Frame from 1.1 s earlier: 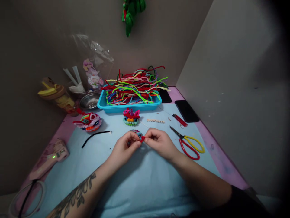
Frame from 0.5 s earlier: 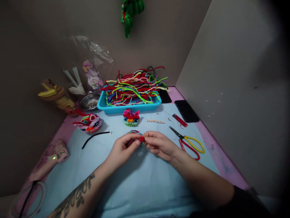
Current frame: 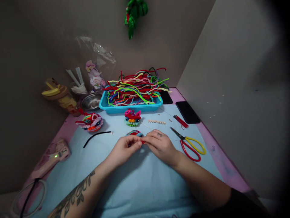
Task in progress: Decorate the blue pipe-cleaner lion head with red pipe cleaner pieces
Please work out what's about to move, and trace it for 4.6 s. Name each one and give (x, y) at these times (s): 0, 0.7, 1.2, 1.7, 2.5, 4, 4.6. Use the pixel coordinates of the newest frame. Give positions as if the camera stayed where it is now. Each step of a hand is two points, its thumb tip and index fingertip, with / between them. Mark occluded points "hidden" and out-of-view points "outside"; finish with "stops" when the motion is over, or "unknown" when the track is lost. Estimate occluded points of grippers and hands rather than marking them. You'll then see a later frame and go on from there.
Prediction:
right hand: (146, 142)/(140, 140) (143, 139)/(145, 141) (143, 144)/(144, 143) (142, 141)/(142, 141) (144, 138)/(143, 141) (146, 142)/(145, 145) (146, 140)/(145, 143)

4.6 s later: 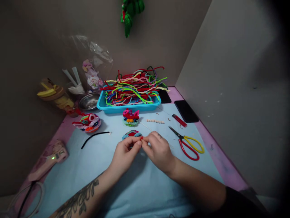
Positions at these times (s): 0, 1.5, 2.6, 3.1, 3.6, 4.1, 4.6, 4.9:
small red pipe cleaner piece: (141, 139) (139, 139) (138, 142) (139, 141) (138, 142) (138, 144) (139, 144) (139, 145)
left hand: (142, 142)/(143, 142) (137, 138)/(141, 142) (139, 141)/(138, 147) (137, 137)/(138, 145) (139, 139)/(138, 145) (138, 138)/(137, 147) (140, 142)/(138, 147) (140, 143)/(137, 149)
right hand: (144, 140)/(143, 144) (145, 139)/(143, 143) (143, 143)/(137, 139) (143, 143)/(139, 140) (142, 145)/(136, 141) (139, 145)/(137, 143) (141, 144)/(138, 144) (141, 146)/(137, 145)

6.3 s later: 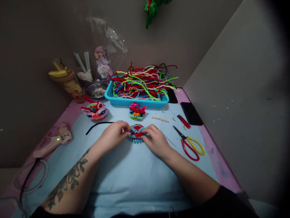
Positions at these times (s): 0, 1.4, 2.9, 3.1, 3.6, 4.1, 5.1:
small red pipe cleaner piece: (130, 131) (147, 137) (134, 127) (131, 124) (125, 120) (129, 123) (116, 112)
long red pipe cleaner: hidden hidden hidden hidden hidden (121, 79) (142, 48)
white pipe cleaner: hidden hidden hidden hidden hidden (117, 94) (123, 95)
left hand: (129, 133)/(130, 133) (142, 139)/(150, 134) (136, 126)/(136, 128) (134, 124)/(131, 124) (127, 119)/(127, 120) (130, 122)/(130, 121) (116, 114)/(117, 112)
right hand: (143, 136)/(141, 134) (147, 136)/(147, 137) (138, 108)/(138, 112) (125, 94)/(123, 96) (119, 94)/(117, 96) (122, 75)/(123, 75) (147, 40)/(146, 43)

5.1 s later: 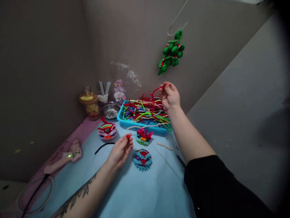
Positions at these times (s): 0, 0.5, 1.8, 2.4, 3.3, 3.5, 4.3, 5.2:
small red pipe cleaner piece: (129, 136) (128, 137) (128, 136) (128, 136) (130, 138) (130, 138) (129, 137) (138, 149)
long red pipe cleaner: (156, 90) (145, 126) (154, 128) (149, 123) (148, 128) (147, 127) (169, 93) (152, 170)
left hand: (128, 137)/(130, 136) (128, 137)/(129, 135) (130, 137)/(130, 136) (129, 138)/(129, 135) (130, 139)/(132, 137) (130, 139)/(131, 137) (128, 139)/(129, 136) (139, 146)/(141, 151)
right hand: (161, 87)/(160, 87) (131, 138)/(130, 138) (138, 138)/(132, 136) (152, 117)/(147, 115) (151, 131)/(146, 127) (149, 128)/(146, 128) (172, 90)/(172, 91) (148, 139)/(144, 138)

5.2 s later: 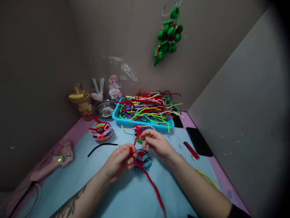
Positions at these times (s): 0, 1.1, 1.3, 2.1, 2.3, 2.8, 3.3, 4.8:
small red pipe cleaner piece: (131, 150) (129, 146) (129, 146) (126, 143) (122, 139) (118, 136) (120, 138) (123, 140)
long red pipe cleaner: (148, 176) (154, 180) (152, 178) (156, 179) (161, 125) (161, 112) hidden hidden
left hand: (132, 147)/(135, 153) (131, 147)/(129, 143) (130, 147)/(129, 143) (127, 142)/(125, 141) (123, 139)/(122, 137) (117, 138)/(117, 135) (119, 139)/(120, 137) (122, 141)/(123, 139)
right hand: (144, 139)/(140, 137) (135, 157)/(136, 160) (135, 157)/(136, 160) (141, 150)/(143, 153) (160, 121)/(161, 123) (167, 111)/(170, 109) (135, 113)/(137, 121) (145, 113)/(145, 114)

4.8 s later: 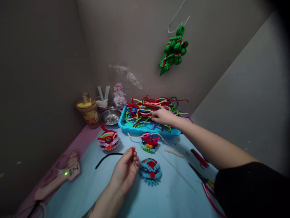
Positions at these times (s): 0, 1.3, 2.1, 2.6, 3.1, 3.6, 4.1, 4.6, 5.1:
small red pipe cleaner piece: (133, 150) (133, 153) (135, 153) (135, 154) (134, 154) (138, 154) (136, 153) (136, 151) (138, 153)
bunch of multicolored pipe cleaners: (152, 114) (158, 104) (156, 107) (156, 108) (155, 110) (155, 109) (155, 116) (154, 116) (153, 117)
left hand: (132, 151)/(134, 149) (132, 152)/(134, 153) (136, 151)/(136, 154) (134, 152)/(136, 154) (133, 152)/(136, 154) (138, 154)/(138, 153) (136, 153)/(136, 149) (136, 152)/(133, 147) (138, 155)/(135, 147)
right hand: (153, 120)/(152, 121) (153, 102)/(147, 110) unknown

